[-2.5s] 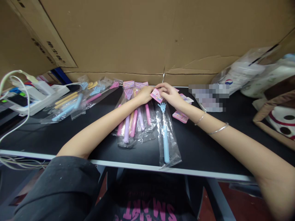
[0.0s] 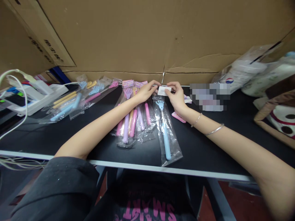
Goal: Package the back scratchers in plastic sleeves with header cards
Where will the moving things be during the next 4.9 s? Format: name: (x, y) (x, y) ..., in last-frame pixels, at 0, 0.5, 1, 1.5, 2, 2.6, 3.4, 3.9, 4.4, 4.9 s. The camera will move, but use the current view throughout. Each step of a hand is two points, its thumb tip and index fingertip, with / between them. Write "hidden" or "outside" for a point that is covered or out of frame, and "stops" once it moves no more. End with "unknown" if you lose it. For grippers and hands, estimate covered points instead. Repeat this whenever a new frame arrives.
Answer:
right hand: (164, 90)/(168, 85) (162, 89)/(167, 84) (162, 87)/(166, 87) (162, 87)/(165, 89) (162, 87)/(164, 88) (161, 88)/(161, 90) (160, 88)/(164, 92) stops

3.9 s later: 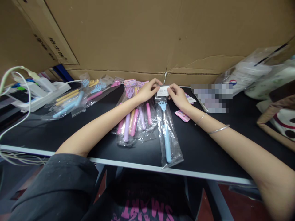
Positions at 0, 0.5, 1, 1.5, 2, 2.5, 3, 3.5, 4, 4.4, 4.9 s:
right hand: (164, 87)/(168, 91) (164, 86)/(169, 94) (163, 88)/(168, 93) (163, 91)/(166, 92) (164, 91)/(168, 88) (163, 95)/(162, 90) stops

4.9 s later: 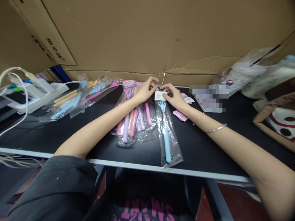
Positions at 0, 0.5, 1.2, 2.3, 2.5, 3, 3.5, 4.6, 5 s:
blue back scratcher in clear plastic sleeve: (166, 131) (166, 131) (166, 131) (166, 131) (166, 131) (166, 130) (166, 129) (175, 131) (177, 132)
left hand: (155, 88)/(158, 83) (155, 88)/(158, 84) (157, 85)/(159, 86) (156, 94)/(160, 89) (156, 94)/(160, 90) (157, 93)/(160, 88) (159, 86)/(160, 85) (160, 94)/(162, 90) (159, 95)/(161, 91)
right hand: (163, 95)/(160, 90) (163, 95)/(160, 92) (165, 93)/(164, 91) (164, 97)/(162, 91) (164, 97)/(161, 91) (162, 96)/(161, 92) (163, 95)/(166, 92) (160, 92)/(161, 94) (164, 88)/(164, 93)

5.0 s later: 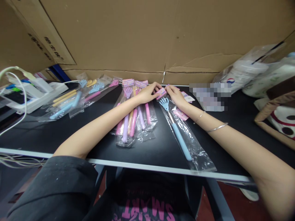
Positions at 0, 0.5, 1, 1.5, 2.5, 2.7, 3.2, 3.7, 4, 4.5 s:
blue back scratcher in clear plastic sleeve: (177, 131) (176, 131) (176, 128) (173, 125) (170, 126) (169, 125) (169, 125) (168, 125) (166, 125) (166, 126)
left hand: (159, 94)/(161, 90) (158, 91)/(161, 87) (160, 95)/(161, 88) (157, 91)/(159, 86) stops
right hand: (165, 87)/(164, 92) (161, 92)/(164, 93) (162, 88)/(167, 91) (163, 89)/(167, 92) (165, 89)/(168, 93) (165, 89)/(168, 93) (163, 89)/(167, 93) (163, 90)/(168, 93) (162, 90)/(168, 93) (165, 90)/(169, 92)

